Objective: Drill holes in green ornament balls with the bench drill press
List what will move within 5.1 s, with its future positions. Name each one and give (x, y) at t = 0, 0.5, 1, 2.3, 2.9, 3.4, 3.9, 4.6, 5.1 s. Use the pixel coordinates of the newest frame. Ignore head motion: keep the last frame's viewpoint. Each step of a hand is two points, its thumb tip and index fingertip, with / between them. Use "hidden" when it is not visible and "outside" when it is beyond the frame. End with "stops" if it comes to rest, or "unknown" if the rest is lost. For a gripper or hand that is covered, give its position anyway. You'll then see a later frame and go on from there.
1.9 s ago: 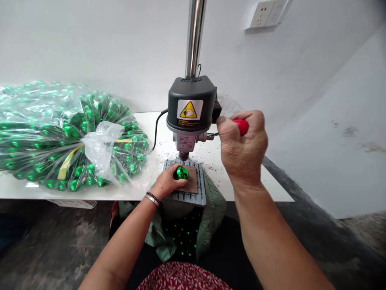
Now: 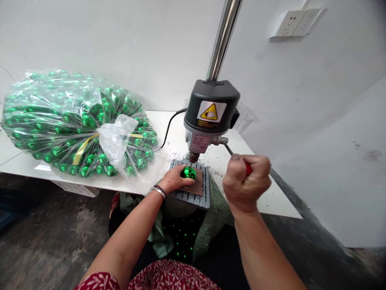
drill press feed lever with red knob: (245, 168) (264, 117) (265, 118) (262, 115) (263, 116) (265, 127) (258, 145) (247, 166) (259, 141)
shiny green ornament ball: (189, 174) (188, 211) hidden hidden hidden hidden hidden hidden hidden
left hand: (193, 183)/(190, 173) (176, 216)/(187, 194) unknown
right hand: (235, 153)/(236, 161) (246, 105)/(246, 120) (248, 104)/(248, 120) (251, 100)/(250, 120) (254, 97)/(251, 120) (250, 109)/(251, 129) (241, 132)/(249, 144) (235, 152)/(238, 160) (239, 129)/(245, 143)

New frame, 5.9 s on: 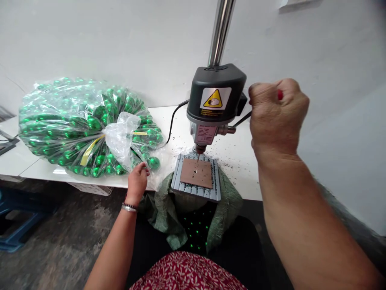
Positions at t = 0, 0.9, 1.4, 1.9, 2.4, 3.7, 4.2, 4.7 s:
drill press feed lever with red knob: (277, 95) (276, 96) (276, 95) (275, 98) (277, 106) (253, 159) (274, 97) (274, 90)
shiny green ornament ball: hidden (173, 169) (191, 164) (196, 168) (196, 168) (196, 168) (194, 168) (196, 224)
left hand: (143, 169)/(147, 165) (171, 166)/(170, 159) (195, 170)/(190, 157) (198, 174)/(196, 160) (199, 174)/(195, 162) (200, 175)/(195, 162) (199, 174)/(195, 164) (176, 198)/(179, 185)
right hand: (255, 87)/(262, 102) (254, 85)/(264, 103) (256, 83)/(264, 102) (254, 86)/(262, 104) (255, 93)/(264, 111) (239, 148)/(244, 152) (252, 92)/(258, 110) (253, 82)/(261, 98)

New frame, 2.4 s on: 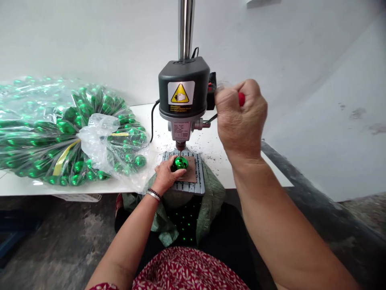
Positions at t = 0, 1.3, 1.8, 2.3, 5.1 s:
drill press feed lever with red knob: (239, 99) (224, 152) (236, 90) (237, 84) (236, 81)
shiny green ornament ball: (180, 164) (180, 164) (178, 164) (181, 220) hidden
left hand: (183, 170)/(179, 158) (184, 171)/(180, 159) (183, 170)/(179, 160) (161, 197)/(163, 184) (179, 163)/(176, 155)
right hand: (220, 87)/(228, 104) (211, 142)/(216, 146) (217, 86)/(224, 104) (219, 76)/(226, 92) (219, 67)/(229, 89)

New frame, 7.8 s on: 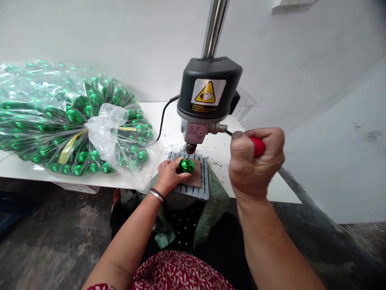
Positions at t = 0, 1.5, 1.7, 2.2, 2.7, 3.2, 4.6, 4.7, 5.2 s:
drill press feed lever with red knob: (257, 146) (271, 94) (271, 93) (271, 92) (270, 91) (269, 88) (270, 82) (270, 82) (271, 87)
shiny green ornament ball: hidden hidden hidden (133, 157) (173, 170) (180, 165) (183, 163) stops
left hand: (189, 175)/(184, 159) (131, 172)/(134, 168) (135, 162)/(141, 160) (139, 164)/(133, 151) (177, 175)/(172, 162) (183, 171)/(180, 160) (186, 170)/(186, 157) stops
right hand: (238, 133)/(243, 142) (248, 85)/(252, 101) (247, 84)/(254, 102) (251, 81)/(260, 99) (249, 80)/(260, 99) (247, 75)/(263, 95) (250, 70)/(261, 91) (251, 70)/(262, 91) (250, 73)/(262, 96)

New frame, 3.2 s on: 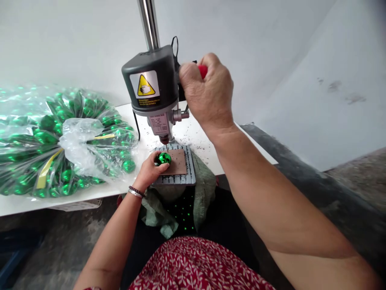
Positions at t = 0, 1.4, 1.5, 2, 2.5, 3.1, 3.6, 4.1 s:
drill press feed lever with red knob: (202, 71) (203, 65) (203, 65) (204, 69) (207, 87) (209, 101) (207, 111) (208, 116)
shiny green ornament ball: (163, 160) (167, 157) (168, 156) (169, 158) stops
left hand: (167, 164)/(164, 154) (170, 163)/(169, 150) (170, 164)/(171, 150) (171, 165)/(171, 151) (173, 166)/(172, 152) stops
right hand: (182, 63)/(198, 79) (186, 58)/(198, 75) (186, 57)/(198, 74) (185, 60)/(199, 79) (187, 79)/(199, 95) (191, 93)/(199, 105) (190, 104)/(198, 113) (190, 109)/(197, 116)

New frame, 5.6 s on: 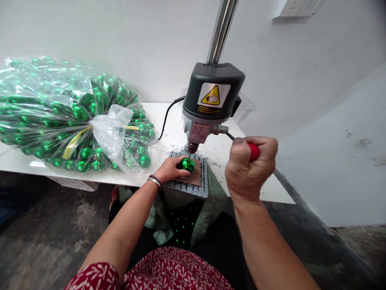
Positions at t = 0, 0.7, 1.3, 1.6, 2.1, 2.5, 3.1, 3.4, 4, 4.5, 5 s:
drill press feed lever with red knob: (252, 151) (271, 105) (271, 106) (270, 105) (270, 105) (270, 104) (271, 104) (271, 104) (271, 104) (270, 105) (269, 97)
shiny green ornament ball: (187, 165) (184, 173) hidden hidden hidden hidden hidden hidden hidden hidden hidden
shiny green ornament ball: hidden hidden hidden hidden (168, 167) (180, 162) (180, 166) (182, 165) (185, 162) stops
left hand: (189, 174)/(190, 162) (185, 183)/(185, 165) (132, 167)/(136, 164) (143, 165)/(147, 155) (171, 171)/(166, 160) (183, 161)/(181, 158) (182, 170)/(180, 156) (182, 168)/(182, 158) (186, 168)/(182, 153) (188, 170)/(184, 157) (189, 170)/(186, 158)
right hand: (237, 139)/(240, 146) (248, 95)/(257, 110) (249, 92)/(255, 111) (252, 93)/(256, 111) (250, 92)/(258, 112) (255, 89)/(258, 109) (250, 91)/(262, 109) (251, 92)/(261, 110) (251, 91)/(262, 109) (253, 91)/(260, 109) (249, 85)/(260, 105)

